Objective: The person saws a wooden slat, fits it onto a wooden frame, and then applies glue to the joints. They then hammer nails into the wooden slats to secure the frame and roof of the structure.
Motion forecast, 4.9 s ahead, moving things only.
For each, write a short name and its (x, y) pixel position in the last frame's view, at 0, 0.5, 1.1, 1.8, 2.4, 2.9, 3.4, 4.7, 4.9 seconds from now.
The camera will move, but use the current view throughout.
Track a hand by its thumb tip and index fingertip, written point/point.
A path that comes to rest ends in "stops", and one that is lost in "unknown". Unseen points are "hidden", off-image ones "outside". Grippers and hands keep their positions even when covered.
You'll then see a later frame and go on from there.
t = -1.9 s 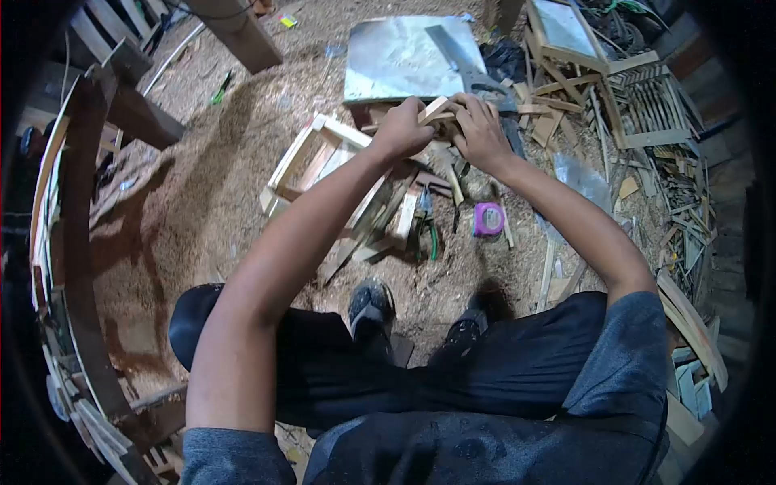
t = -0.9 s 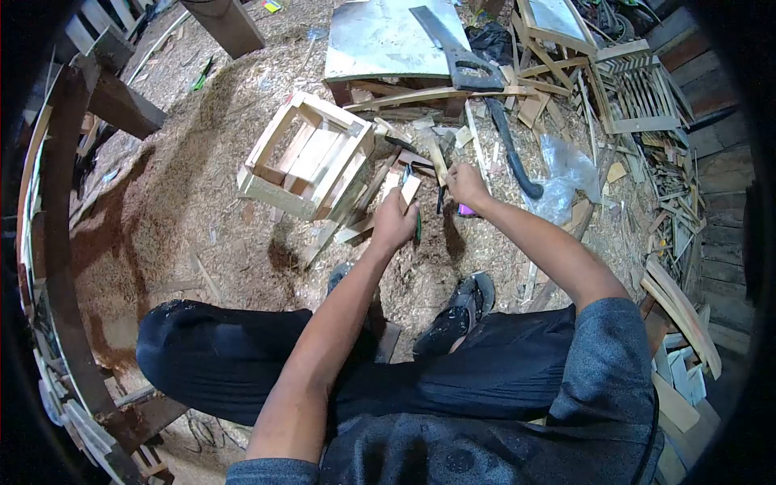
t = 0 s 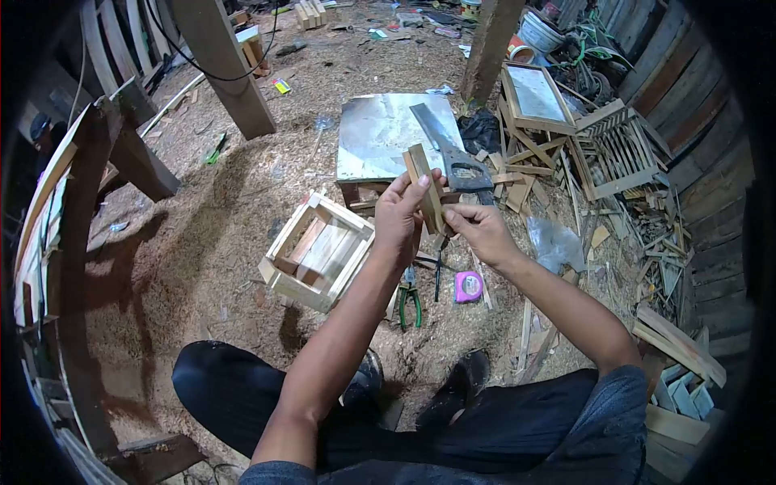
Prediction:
short pale wooden slat: (418, 189) (413, 118) (430, 101) (441, 118) (436, 123) (400, 122) (406, 118) (417, 131) (439, 120)
short tan wooden slat: (428, 186) (426, 118) (445, 100) (453, 116) (449, 121) (411, 119) (416, 115) (428, 125) (452, 114)
left hand: (422, 176)/(428, 167) (425, 98)/(429, 98) (449, 97)/(446, 78) (463, 118)/(459, 95) (459, 132)/(457, 102) (400, 97)/(400, 107) (407, 95)/(409, 104) (452, 135)/(434, 113) (421, 93)/(448, 104)
right hand: (443, 215)/(434, 208) (434, 155)/(427, 155) (449, 163)/(439, 142) (458, 167)/(446, 146) (449, 173)/(443, 142) (438, 171)/(454, 131) (448, 164)/(451, 132) (448, 176)/(452, 157) (453, 169)/(442, 153)

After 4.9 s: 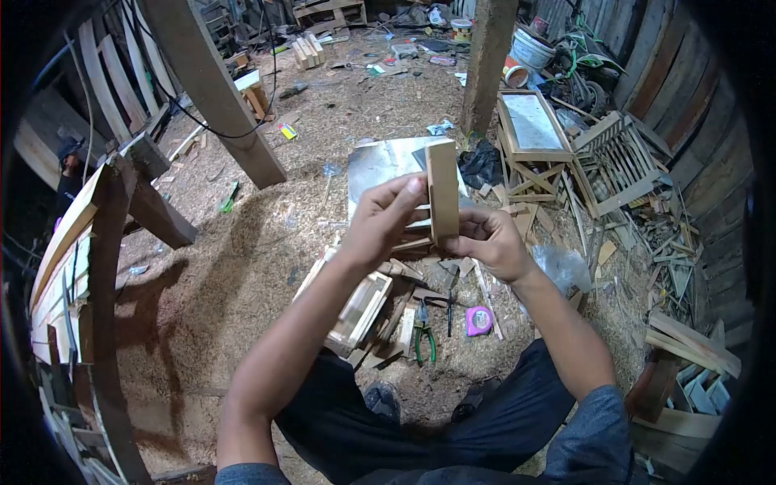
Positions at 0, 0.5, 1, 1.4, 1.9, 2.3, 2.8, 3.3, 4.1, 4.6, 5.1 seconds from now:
short pale wooden slat: (434, 196) (416, 200) (363, 217) (315, 270) (262, 274) (251, 288) (230, 283) (268, 259) (257, 249) stops
short tan wooden slat: (445, 193) (426, 200) (417, 212) (375, 276) (324, 219) (292, 227) (291, 238) (280, 221) (284, 230) (281, 237) (282, 239)
house-shaped wooden frame: (348, 301) (348, 301) (348, 301) (348, 301) (277, 303) (277, 298) (292, 294) stops
left hand: (415, 180)/(442, 180) (432, 205)/(427, 183) (362, 212)/(372, 203) (325, 268)/(301, 270) (282, 278)/(278, 287) (268, 287)/(269, 298) (232, 283)/(230, 276) (251, 256)/(252, 248) (256, 267)/(250, 249) (259, 268)/(255, 251) (260, 277)/(252, 262)
right hand: (449, 239)/(439, 223) (445, 237)/(434, 212) (401, 246)/(403, 239) (367, 296)/(374, 297) (319, 246)/(329, 246) (296, 248)/(312, 254) (300, 257)/(303, 247) (293, 245)/(297, 234) (298, 252)/(302, 239) (298, 253)/(295, 241) (298, 253)/(294, 241)

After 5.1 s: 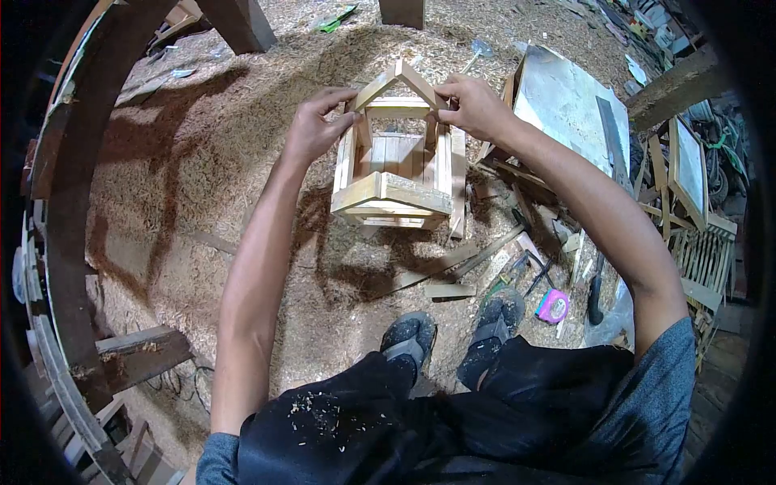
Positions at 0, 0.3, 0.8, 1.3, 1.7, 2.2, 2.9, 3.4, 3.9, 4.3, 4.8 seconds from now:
left hand: (359, 118)/(357, 94) (356, 116)/(351, 93) (353, 114)/(348, 95) (353, 113)/(348, 93) (352, 112)/(348, 93) (352, 113)/(350, 94) (367, 103)/(362, 83) (357, 110)/(355, 89) (353, 114)/(349, 89) stops

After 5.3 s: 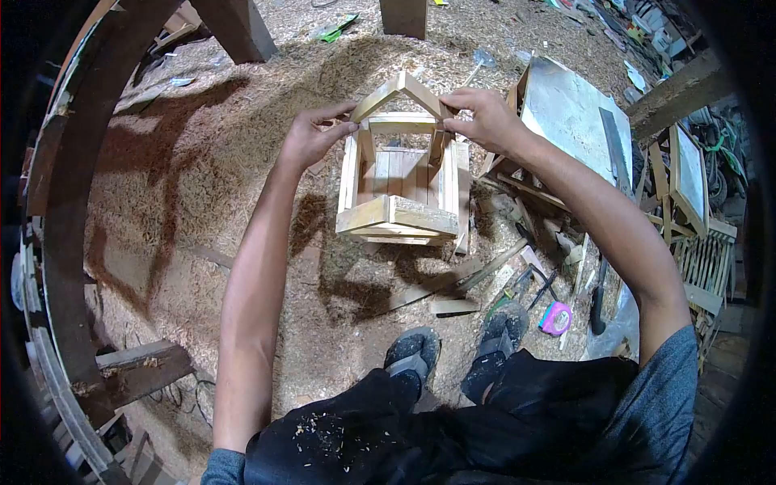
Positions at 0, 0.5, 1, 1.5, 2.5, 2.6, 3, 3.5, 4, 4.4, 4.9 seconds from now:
left hand: (357, 127)/(353, 104) (359, 129)/(356, 103) (358, 130)/(353, 105) (359, 130)/(356, 104) (362, 130)/(357, 106) (364, 130)/(358, 103) (394, 108)/(388, 77) (397, 107)/(391, 82) (394, 106)/(387, 77) (359, 120)/(343, 83) (358, 131)/(354, 99)
right hand: (442, 124)/(437, 102) (447, 127)/(438, 101) (453, 126)/(444, 101) (453, 126)/(445, 100) (450, 131)/(447, 107) (448, 132)/(445, 104) (421, 108)/(416, 73) (421, 104)/(414, 76) (427, 109)/(421, 81) (443, 139)/(444, 94) (451, 130)/(448, 109)

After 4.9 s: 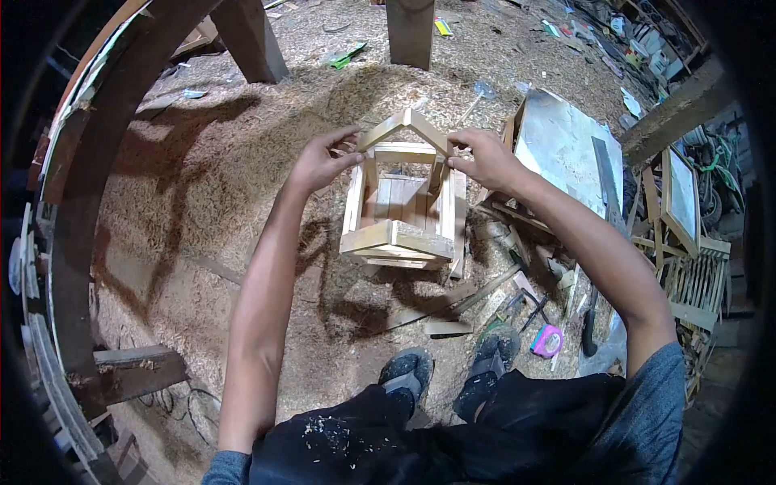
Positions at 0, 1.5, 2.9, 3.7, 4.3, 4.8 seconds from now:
short tan wooden slat: (429, 131) (428, 131) (430, 130) (444, 122) (431, 132) (429, 131)
left hand: (364, 158)/(361, 128) (364, 154)/(364, 134) (362, 158)/(364, 138) (387, 150)/(383, 125) stops

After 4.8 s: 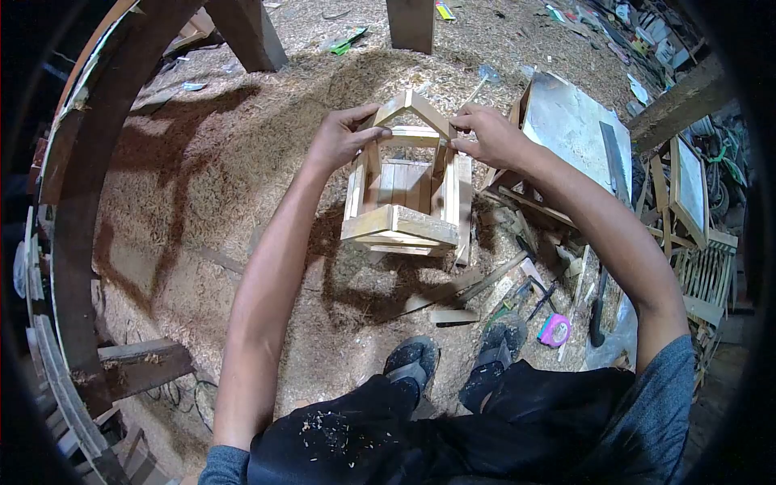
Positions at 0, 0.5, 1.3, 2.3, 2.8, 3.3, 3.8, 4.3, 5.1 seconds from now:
short pale wooden slat: (386, 112) (384, 114) (379, 111) (376, 111) (377, 110) (374, 105) (364, 209) (364, 223) (366, 219)
short tan wooden slat: (432, 114) (432, 115) (428, 110) (423, 112) (425, 112) (424, 112) (437, 225) (430, 223) (430, 225)
left hand: (389, 131)/(384, 108) (373, 137)/(367, 108) (361, 139)/(359, 118) (366, 141)/(359, 121) (366, 141)/(357, 122) (362, 144)/(357, 124) (344, 238)/(344, 211) (342, 250)/(341, 223) (346, 246)/(345, 218)
right hand: (455, 144)/(451, 127) (453, 144)/(449, 128) (449, 138)/(446, 127) (447, 136)/(445, 125) (448, 142)/(443, 123) (450, 142)/(443, 125) (466, 250)/(461, 227) stops

